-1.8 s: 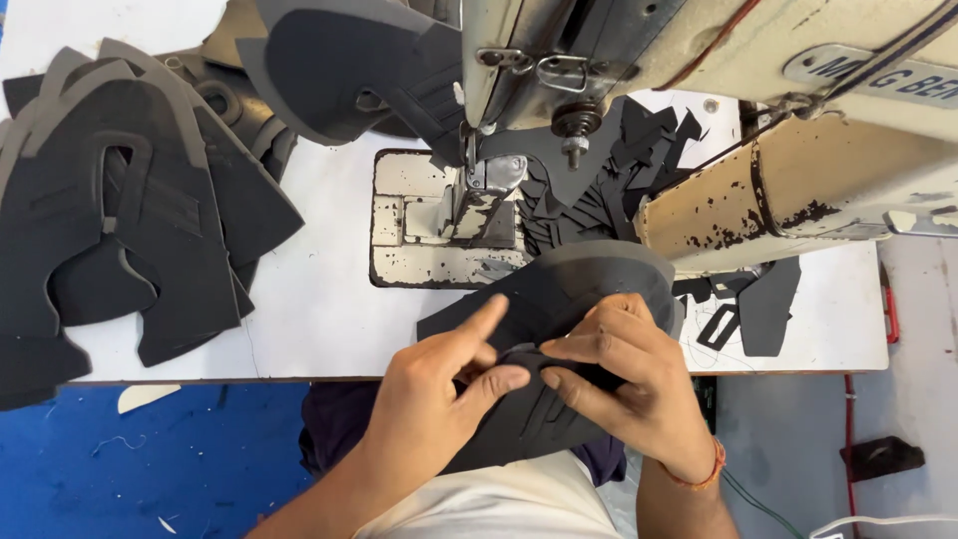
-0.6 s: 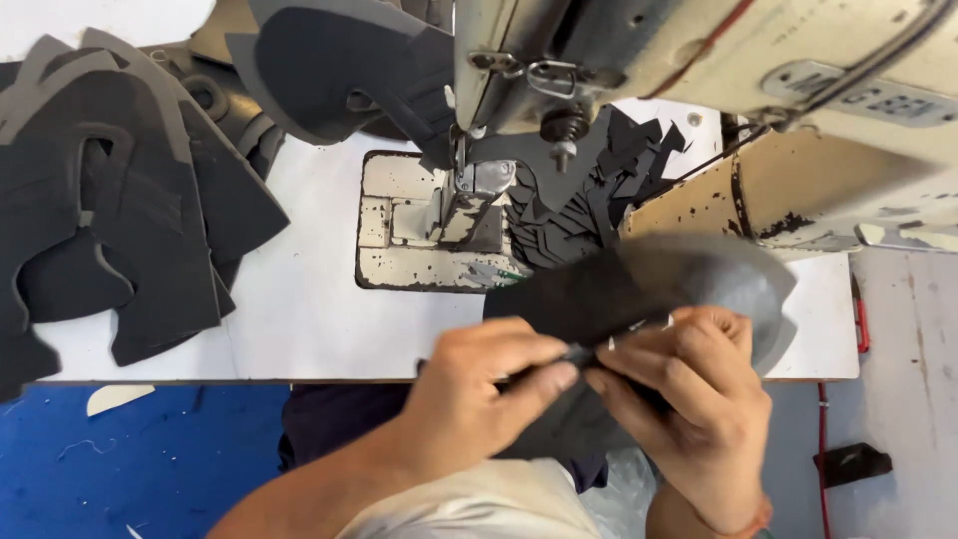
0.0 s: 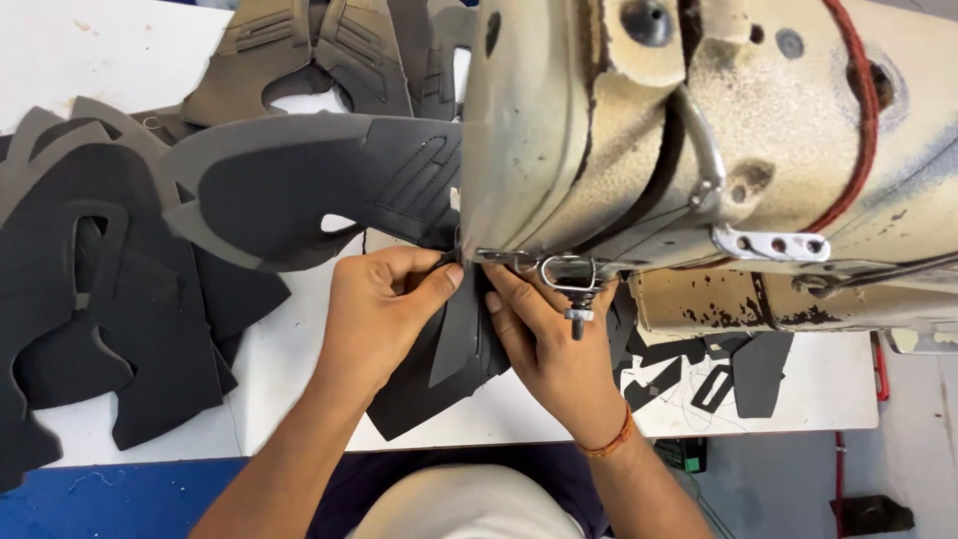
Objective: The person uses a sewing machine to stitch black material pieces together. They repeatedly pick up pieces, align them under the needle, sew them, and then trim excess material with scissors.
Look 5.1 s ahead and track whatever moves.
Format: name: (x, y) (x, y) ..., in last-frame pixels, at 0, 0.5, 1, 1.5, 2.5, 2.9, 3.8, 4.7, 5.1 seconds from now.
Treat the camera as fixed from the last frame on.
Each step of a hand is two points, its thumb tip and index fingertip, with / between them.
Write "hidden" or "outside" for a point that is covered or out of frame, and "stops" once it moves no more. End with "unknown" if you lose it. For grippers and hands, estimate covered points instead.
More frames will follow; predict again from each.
black shoe upper with grey edge: (472, 332) (491, 485) (526, 488) (484, 459) (460, 423) (455, 345) (413, 369) (402, 358) (318, 525)
green-handled thread snips: (518, 481) (518, 481) (518, 481) (518, 481) (518, 481) (518, 481) (518, 481) (518, 481) (514, 437)
small black material strip: (454, 332) (451, 341) (457, 335) (448, 328) (441, 286) (431, 275) (404, 246) (409, 231) hidden
left hand: (455, 272)/(458, 268) (453, 282)/(456, 273) (464, 294)/(464, 280) (449, 298)/(448, 280) (445, 276)/(447, 263) (448, 239)/(450, 233) (449, 267)/(427, 272) (436, 261)/(432, 259) (295, 347)/(247, 348)
right hand: (493, 299)/(492, 263) (492, 316)/(490, 279) (781, 348)/(857, 358) (461, 351)/(487, 314) (483, 313)/(483, 273) (481, 276)/(491, 262) (489, 339)/(498, 283) (488, 349)/(495, 298) (525, 409)/(526, 391)

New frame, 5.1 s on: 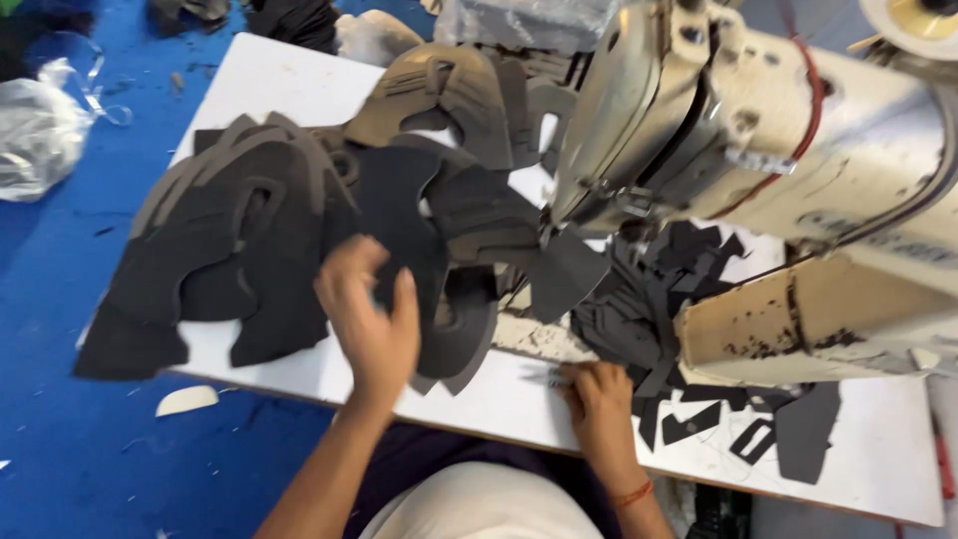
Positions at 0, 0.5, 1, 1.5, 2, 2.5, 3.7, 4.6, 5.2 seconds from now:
black shoe upper with grey edge: (419, 277) (396, 311) (394, 317) (204, 305) (449, 75) stops
black shoe upper with grey edge: (482, 217) (482, 217) (482, 217) (482, 217) (498, 312) (508, 296) (497, 270) (459, 229) (472, 177)
green-handled thread snips: (557, 376) (482, 335) (480, 320) (516, 378) (531, 353) stops
left hand: (402, 263)/(374, 249) (407, 334)/(392, 308) (396, 338)/(388, 326) (173, 291)/(110, 218) (512, 285)/(498, 269) (527, 242)/(512, 245) (523, 214)/(513, 196) (530, 260)/(522, 287) (528, 229)/(526, 244)
right hand: (558, 392)/(562, 374) (489, 350)/(481, 346) (480, 335)/(468, 351) (514, 388)/(513, 392) (598, 348)/(602, 333) (561, 280)/(565, 247) (549, 272)/(553, 239) (581, 285)/(559, 248) (559, 296)/(556, 249)

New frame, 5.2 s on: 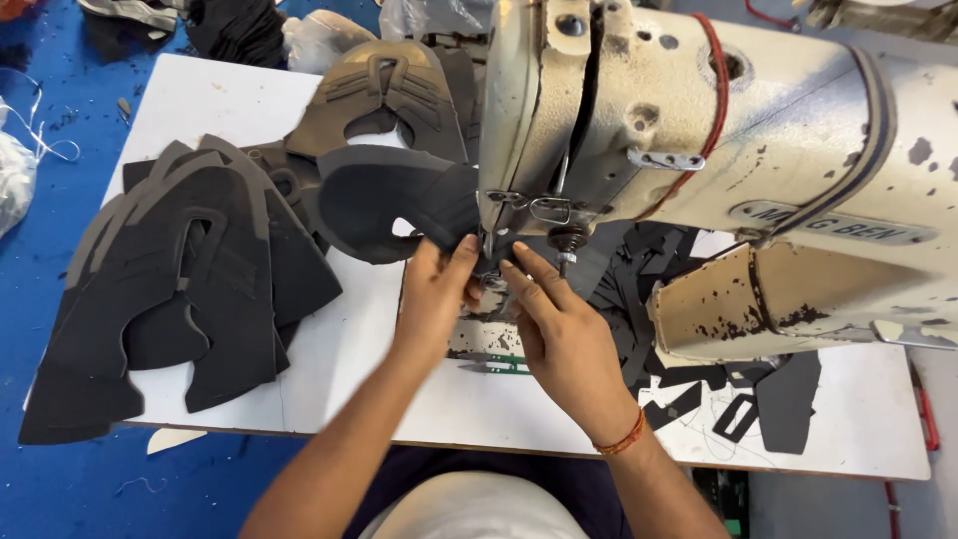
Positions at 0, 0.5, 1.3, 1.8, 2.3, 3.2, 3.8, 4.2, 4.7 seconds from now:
black shoe upper with grey edge: (407, 202) (422, 147) (404, 192) (420, 141) (393, 201) stops
black shoe upper with grey edge: (183, 273) (183, 273) (183, 273) (183, 273) (166, 290) (472, 358) (469, 417) (475, 427) (519, 431)
green-handled thread snips: (501, 364) (501, 364) (501, 364) (511, 371) (515, 363) (523, 352) stops
small black material strip: hidden hidden hidden hidden hidden (631, 330) (683, 363) (483, 422) (514, 440)
left hand: (481, 243)/(483, 259) (479, 228)/(487, 228) (468, 240)/(475, 247) (392, 174)/(385, 152) (266, 274)/(195, 255) (374, 422)/(368, 376) (439, 415)/(439, 414) (466, 430)/(479, 418) (505, 460)/(504, 432)
right hand: (517, 314)/(504, 266) (533, 321)/(514, 273) (808, 324)/(906, 331) (520, 395)/(523, 363) (525, 382)/(533, 360) (625, 340)/(643, 327) (683, 371)/(689, 371) (495, 467)/(483, 451) (534, 471)/(530, 437)

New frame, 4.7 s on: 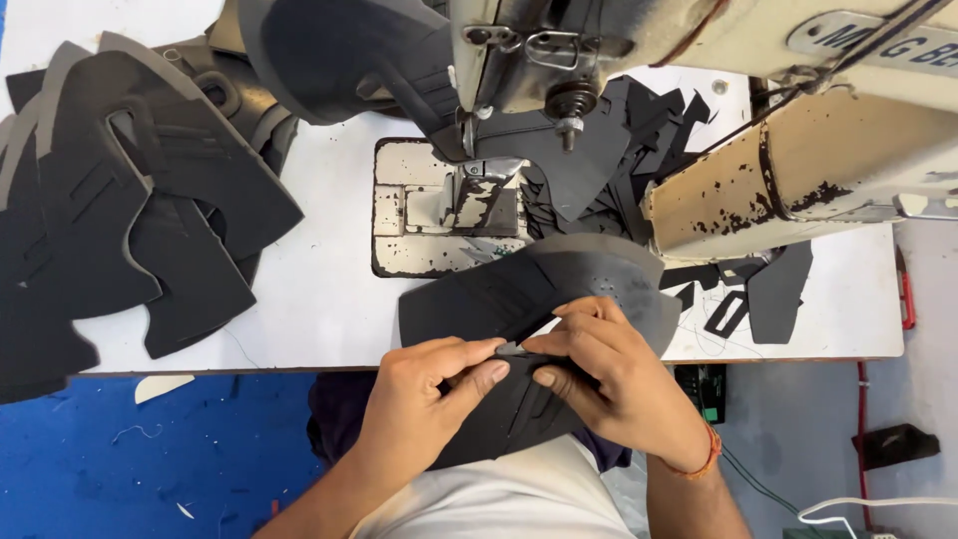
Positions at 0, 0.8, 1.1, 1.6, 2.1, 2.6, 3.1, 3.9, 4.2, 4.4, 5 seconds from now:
black shoe upper with grey edge: (524, 329) (509, 338) (509, 345) (440, 137) (459, 92) (474, 126) (478, 155) (463, 127) (461, 112) (438, 129) (427, 107)
small black material strip: (512, 350) (513, 370) (514, 370) (454, 245) (451, 208) (453, 209) (445, 219) (451, 184) (450, 161) (447, 162) (433, 135)
left hand: (503, 371)/(501, 343) (497, 405)/(502, 383) (513, 393)/(504, 377) (465, 191)/(460, 192) (450, 149)/(453, 160) (457, 165)/(458, 168) (448, 175)/(448, 167) (451, 157)/(451, 144) (451, 172)/(448, 160) (449, 168)/(445, 156) (457, 139)/(456, 129)
right hand: (535, 381)/(530, 346) (540, 395)/(539, 383) (536, 396)/(539, 378) (490, 219)/(489, 173) (487, 187)/(479, 145) (499, 201)/(493, 155) (832, 193)/(905, 196) (468, 200)/(487, 170) (484, 211)/(493, 168) (488, 204)/(497, 162) (489, 167)/(494, 145)

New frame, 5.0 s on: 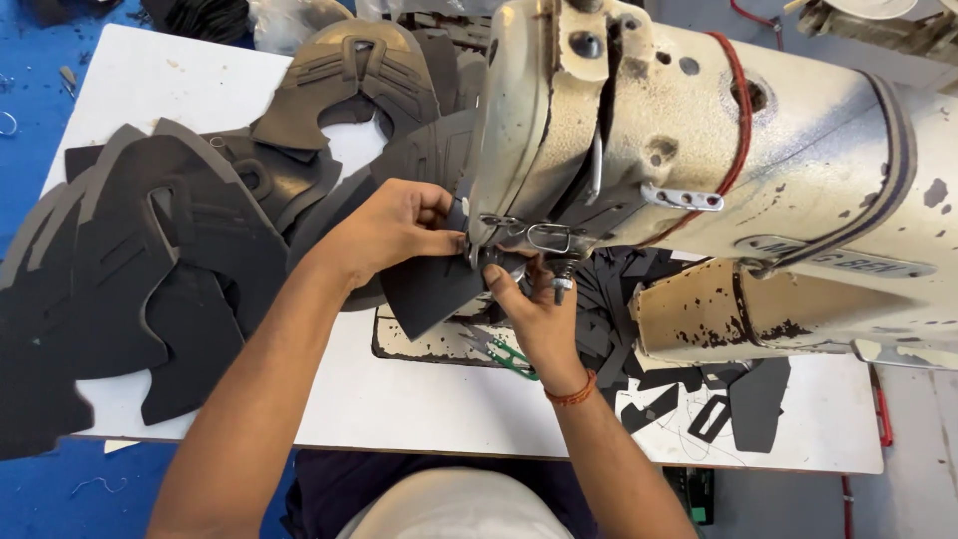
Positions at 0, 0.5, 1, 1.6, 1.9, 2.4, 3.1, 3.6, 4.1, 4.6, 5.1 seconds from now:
black shoe upper with grey edge: (382, 177) (382, 177) (382, 177) (382, 177) (382, 177) (382, 177) (374, 338) (338, 364) (338, 380) (291, 178) (406, 95)
black shoe upper with grey edge: (449, 269) (430, 212) (388, 189) (410, 186) (414, 189) (243, 347) (243, 347) (243, 347) (243, 347) (243, 347) (416, 339)
green-handled thread snips: (503, 353) (503, 353) (503, 353) (503, 353) (503, 353) (494, 382) (513, 361) (380, 340) (370, 357) (471, 369) (487, 376)
small black material strip: (442, 243) (433, 222) (413, 204) (424, 198) (424, 196) hidden hidden hidden hidden hidden hidden
left hand: (464, 245)/(463, 234) (464, 258)/(448, 257) (451, 229)/(434, 224) (458, 225)/(436, 222) (457, 226)/(437, 219) (398, 381)/(395, 355) (381, 340)/(379, 320) (338, 374)/(319, 375) (338, 403)/(318, 407) (64, 130)/(66, 129) (440, 274)/(422, 265)
right hand: (490, 270)/(496, 249) (475, 325)/(510, 270) (471, 293)/(496, 246) (476, 291)/(504, 247) (475, 293)/(506, 248) (518, 393)/(529, 368) (537, 370)/(531, 360) (385, 344)/(395, 367) (378, 362)/(395, 386) (472, 382)/(479, 375) (482, 310)/(490, 273)

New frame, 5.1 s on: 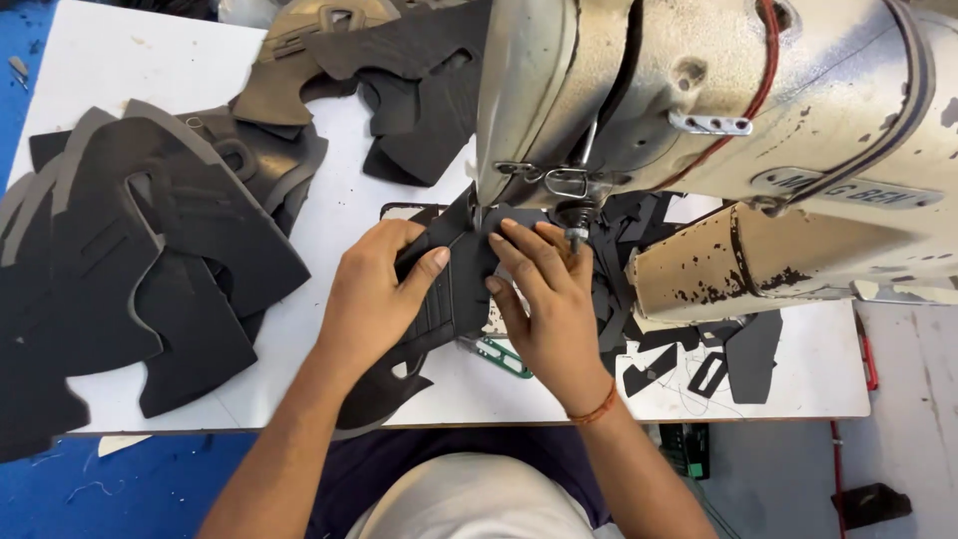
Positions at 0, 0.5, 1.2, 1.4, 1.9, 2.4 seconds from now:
black shoe upper with grey edge: (434, 299) (446, 296) (431, 299) (427, 282) (421, 285) (395, 309)
left hand: (446, 251)/(426, 246) (455, 243)/(452, 244) (453, 233)/(446, 226) (449, 231)/(444, 209) (452, 209)/(452, 183) (394, 496)/(389, 496)
right hand: (491, 282)/(495, 243) (496, 275)/(489, 244) (500, 261)/(491, 231) (492, 258)/(491, 229) (490, 238)/(497, 232) (463, 416)/(464, 402)

